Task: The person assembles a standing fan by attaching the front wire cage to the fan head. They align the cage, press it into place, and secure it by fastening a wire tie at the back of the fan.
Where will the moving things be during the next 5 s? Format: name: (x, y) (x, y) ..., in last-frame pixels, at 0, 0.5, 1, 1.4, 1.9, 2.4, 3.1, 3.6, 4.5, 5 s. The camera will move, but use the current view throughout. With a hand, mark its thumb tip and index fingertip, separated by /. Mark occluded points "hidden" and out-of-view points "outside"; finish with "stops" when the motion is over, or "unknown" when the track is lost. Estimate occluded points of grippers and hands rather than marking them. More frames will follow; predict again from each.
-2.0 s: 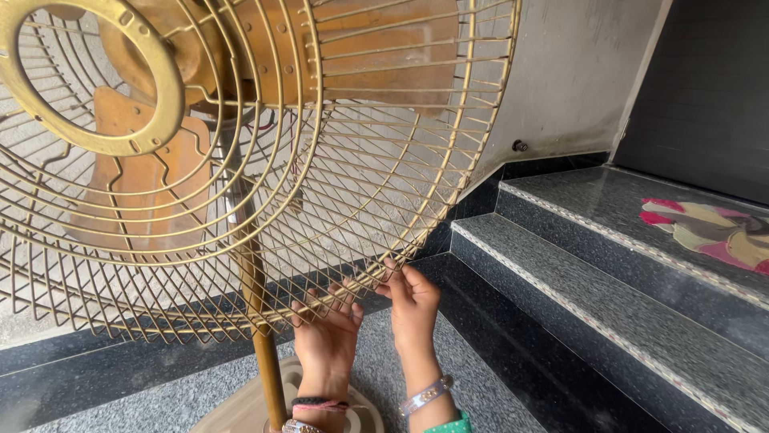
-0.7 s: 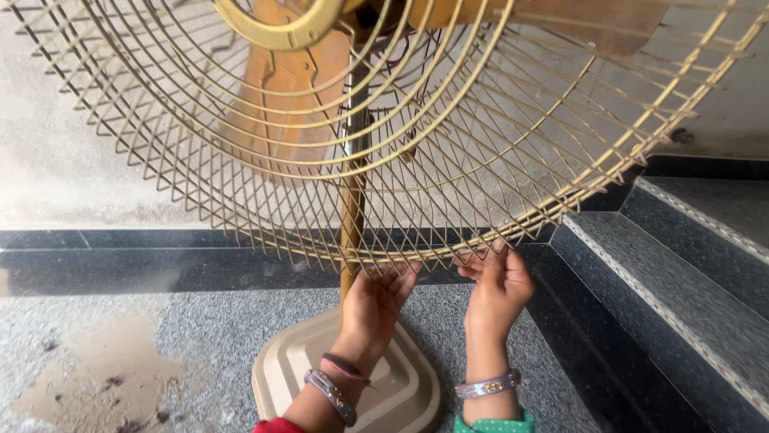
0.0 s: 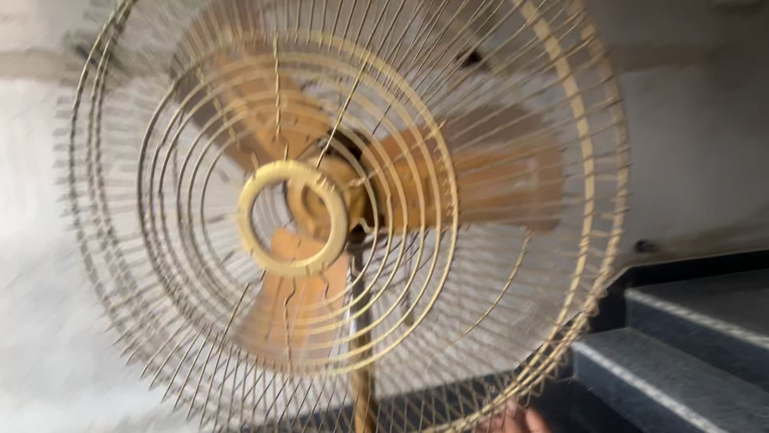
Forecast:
gold standing fan with wire cage: (330, 210) (335, 195) (340, 180) (363, 184) (365, 241) (370, 245) (368, 240) (355, 219) (355, 206) (354, 217)

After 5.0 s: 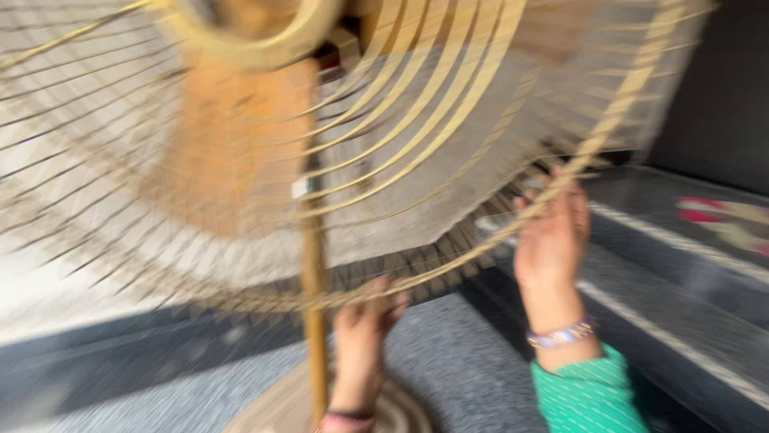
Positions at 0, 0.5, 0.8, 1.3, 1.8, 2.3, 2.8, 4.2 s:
gold standing fan with wire cage: (282, 72) (305, 110) (302, 113) (313, 117) (322, 125) (333, 120) (335, 116) (334, 56)
left hand: (377, 290)/(385, 283) (184, 300)/(201, 272) (157, 309)/(193, 271) (184, 305)/(214, 277) (229, 305)/(253, 287) (216, 302)/(245, 287) (122, 294)/(148, 265) (121, 271)/(122, 250)
right hand: (566, 189)/(557, 174) (501, 253)/(467, 249) (501, 248)/(470, 259) (505, 235)/(477, 254) (498, 207)/(470, 220) (395, 282)/(378, 288) (382, 320)/(379, 341) (493, 266)/(454, 242)

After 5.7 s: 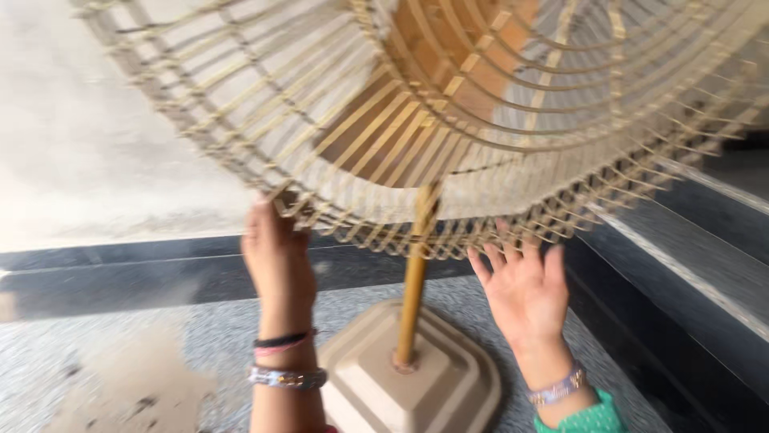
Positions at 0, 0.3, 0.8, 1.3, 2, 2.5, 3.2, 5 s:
gold standing fan with wire cage: (451, 66) (466, 39) outside outside outside outside outside outside
left hand: (266, 201)/(281, 195) (278, 211)/(277, 193) (256, 206)/(263, 182) (223, 187)/(221, 161) (240, 186)/(223, 156) (249, 183)/(241, 157) outside unknown
right hand: (558, 244)/(517, 220) (492, 266)/(456, 239) (378, 288)/(370, 260) (128, 166)/(75, 69) (133, 86)/(161, 25) (102, 91)/(137, 31) outside outside

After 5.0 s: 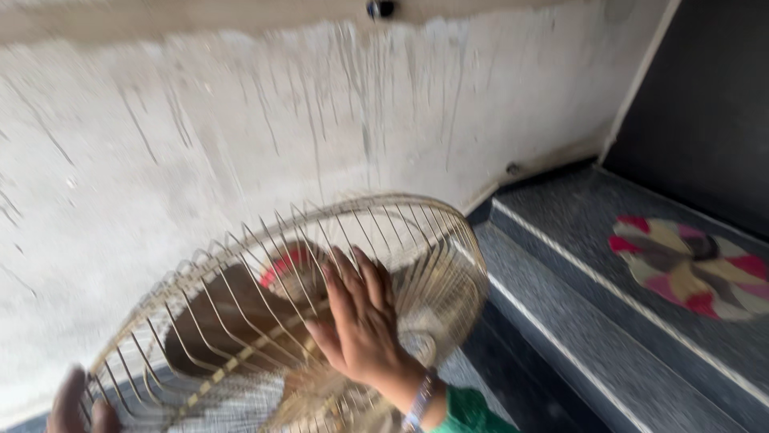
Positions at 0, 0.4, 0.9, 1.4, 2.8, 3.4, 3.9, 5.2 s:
gold standing fan with wire cage: (306, 337) (321, 339) (314, 334) (345, 336) (367, 304) (393, 302) (391, 309) (400, 322)
right hand: (313, 325)/(331, 266) (358, 340)/(364, 287) (488, 248)/(479, 237) (475, 247)/(470, 244) (473, 285)/(471, 220) (495, 219)/(459, 215) (453, 198)/(411, 202) (411, 182)/(360, 203)

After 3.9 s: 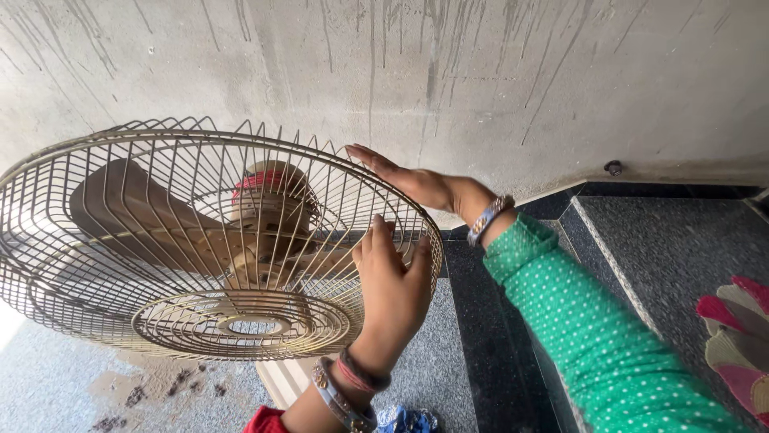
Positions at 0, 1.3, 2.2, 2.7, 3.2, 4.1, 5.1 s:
gold standing fan with wire cage: (234, 253) (217, 269) (193, 283) (206, 293) (196, 301) (179, 295) (123, 280)
left hand: (425, 242)/(376, 215) (322, 211)/(273, 164) (306, 220)/(273, 178) (201, 203)/(132, 188) (184, 203)/(164, 199) (36, 237)/(14, 214) (3, 228)/(18, 221)
right hand: (376, 160)/(348, 148) (292, 118)/(268, 127) (273, 150)/(269, 126) (236, 142)/(266, 113) (221, 142)/(222, 128) (176, 149)/(197, 135) (57, 192)/(96, 150)

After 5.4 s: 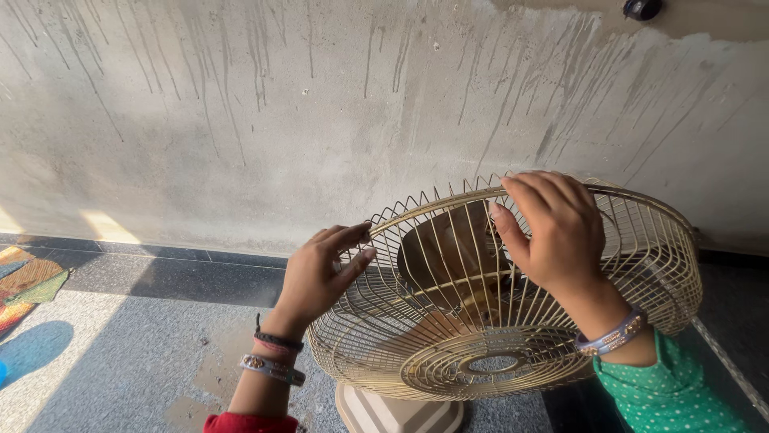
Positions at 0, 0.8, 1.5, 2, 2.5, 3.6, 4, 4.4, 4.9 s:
gold standing fan with wire cage: (493, 295) (473, 287) (499, 288) (501, 294) (504, 295) (518, 299) (514, 303) (517, 311) (528, 310)
left hand: (372, 251)/(368, 227) (455, 290)/(423, 184) (494, 284)/(468, 172) (499, 286)/(475, 172) (532, 283)/(520, 162) (538, 292)/(513, 182) (537, 292)/(513, 183) (541, 292)/(512, 183) (496, 283)/(439, 195)
right hand: (484, 212)/(501, 181) (485, 262)/(525, 229) (542, 238)/(564, 211) (569, 247)/(593, 212) (565, 226)/(589, 254) (588, 250)/(629, 216) (556, 292)/(581, 184) (560, 285)/(586, 188) (558, 282)/(585, 189)

